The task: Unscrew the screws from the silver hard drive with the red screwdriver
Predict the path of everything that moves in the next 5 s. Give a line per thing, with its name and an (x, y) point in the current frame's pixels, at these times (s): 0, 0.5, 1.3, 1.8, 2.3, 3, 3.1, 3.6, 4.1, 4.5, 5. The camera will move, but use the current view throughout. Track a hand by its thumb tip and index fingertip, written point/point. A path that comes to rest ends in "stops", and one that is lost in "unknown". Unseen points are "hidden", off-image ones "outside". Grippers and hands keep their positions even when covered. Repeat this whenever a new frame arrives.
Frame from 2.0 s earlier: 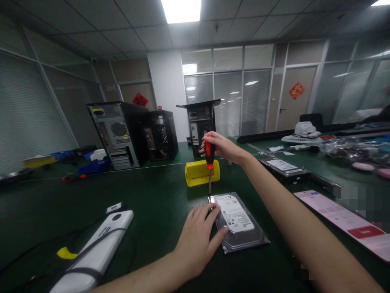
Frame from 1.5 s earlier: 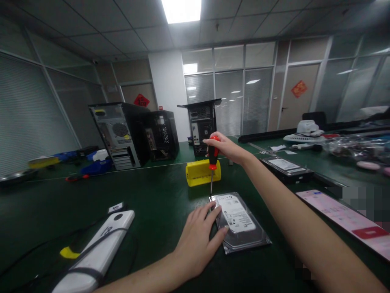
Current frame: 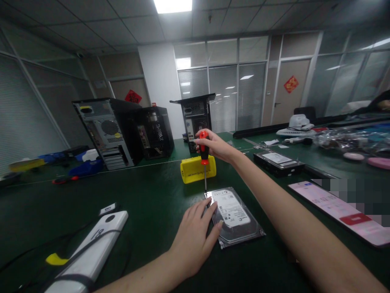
right hand: (197, 142)/(197, 136) (191, 146)/(194, 138) (196, 138)/(198, 137) (195, 140)/(194, 137) (194, 136)/(192, 138) (192, 138)/(192, 140) (189, 145)/(194, 141) (193, 135)/(191, 142) (191, 137)/(193, 137) (189, 142)/(199, 138) (188, 141)/(192, 141)

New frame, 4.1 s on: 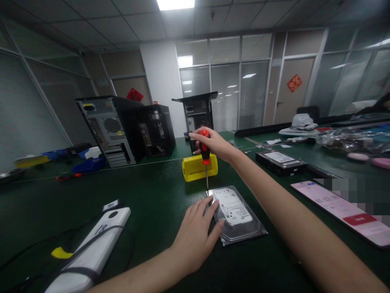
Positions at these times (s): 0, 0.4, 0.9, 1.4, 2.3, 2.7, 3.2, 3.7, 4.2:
right hand: (193, 135)/(196, 135) (192, 140)/(201, 136) (191, 139)/(194, 138) (195, 134)/(194, 139) (187, 142)/(195, 139) (193, 129)/(199, 142) (187, 138)/(193, 139) (195, 134)/(199, 138) (195, 133)/(202, 132)

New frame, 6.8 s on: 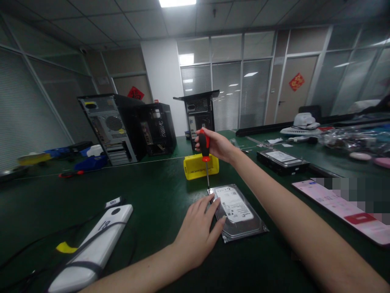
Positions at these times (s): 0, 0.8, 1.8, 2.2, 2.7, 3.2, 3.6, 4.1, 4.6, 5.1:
red and black screwdriver: (205, 151) (208, 152) (206, 151) (205, 151) (204, 151) (207, 152) (205, 152) (208, 151) (220, 143) (220, 145)
right hand: (203, 129)/(198, 133) (203, 129)/(203, 140) (201, 129)/(200, 134) (204, 128)/(198, 136) (202, 132)/(200, 136) (202, 131)/(200, 138) (203, 129)/(200, 140) (203, 129)/(202, 138) (224, 118)/(219, 127) (222, 120)/(217, 128)

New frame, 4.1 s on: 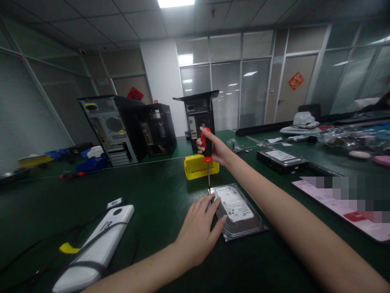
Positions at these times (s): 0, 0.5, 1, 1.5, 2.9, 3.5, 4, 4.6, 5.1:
red and black screwdriver: (208, 151) (219, 143) (220, 145) (218, 146) (211, 152) (202, 154) (201, 152) (204, 153) (200, 155)
left hand: (226, 218)/(223, 200) (206, 188)/(208, 186) (210, 189)/(213, 190) (209, 190)/(212, 190) (214, 194)/(212, 190) stops
right hand: (203, 129)/(202, 138) (224, 118)/(219, 127) (221, 120)/(217, 128) (218, 121)/(215, 130) (209, 127)/(208, 135) (194, 132)/(194, 138) (193, 136)/(196, 136) (197, 135)/(198, 134) (188, 139)/(187, 139)

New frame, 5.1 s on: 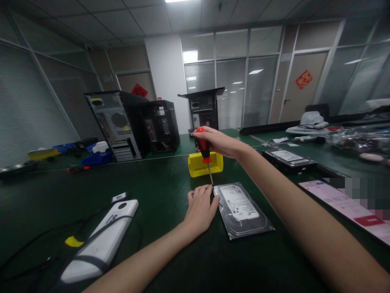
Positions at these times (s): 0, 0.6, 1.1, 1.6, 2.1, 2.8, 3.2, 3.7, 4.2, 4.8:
red and black screwdriver: (205, 152) (205, 153) (205, 153) (205, 151) (208, 150) (211, 151) (211, 151) (237, 128) (243, 128) (239, 133)
right hand: (194, 135)/(193, 136) (189, 142)/(194, 137) (189, 139)/(198, 137) (193, 137)/(201, 135) (199, 136)/(201, 133) (198, 142)/(205, 133) (199, 140)/(202, 134) (233, 108)/(239, 106) (240, 109)/(246, 104) (235, 113)/(238, 109)

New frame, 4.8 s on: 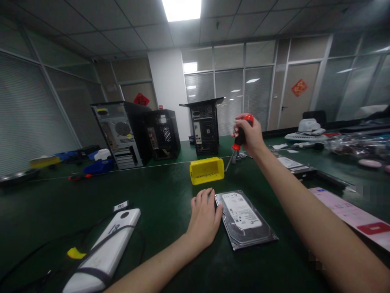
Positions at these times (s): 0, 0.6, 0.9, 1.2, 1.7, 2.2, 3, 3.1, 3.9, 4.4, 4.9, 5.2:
red and black screwdriver: (239, 142) (219, 150) (218, 153) (217, 155) (218, 153) (246, 146) (241, 153) (240, 153) (236, 155) (235, 155) (236, 154) (235, 147)
right hand: (235, 123)/(238, 120) (214, 149)/(218, 138) (212, 155)/(215, 146) (211, 157)/(213, 147) (212, 153)/(216, 142) (238, 138)/(242, 129) (232, 147)/(234, 139) (231, 147)/(233, 139) (226, 153)/(227, 143) (226, 153)/(227, 143) (227, 151)/(228, 141) (227, 142)/(226, 131)

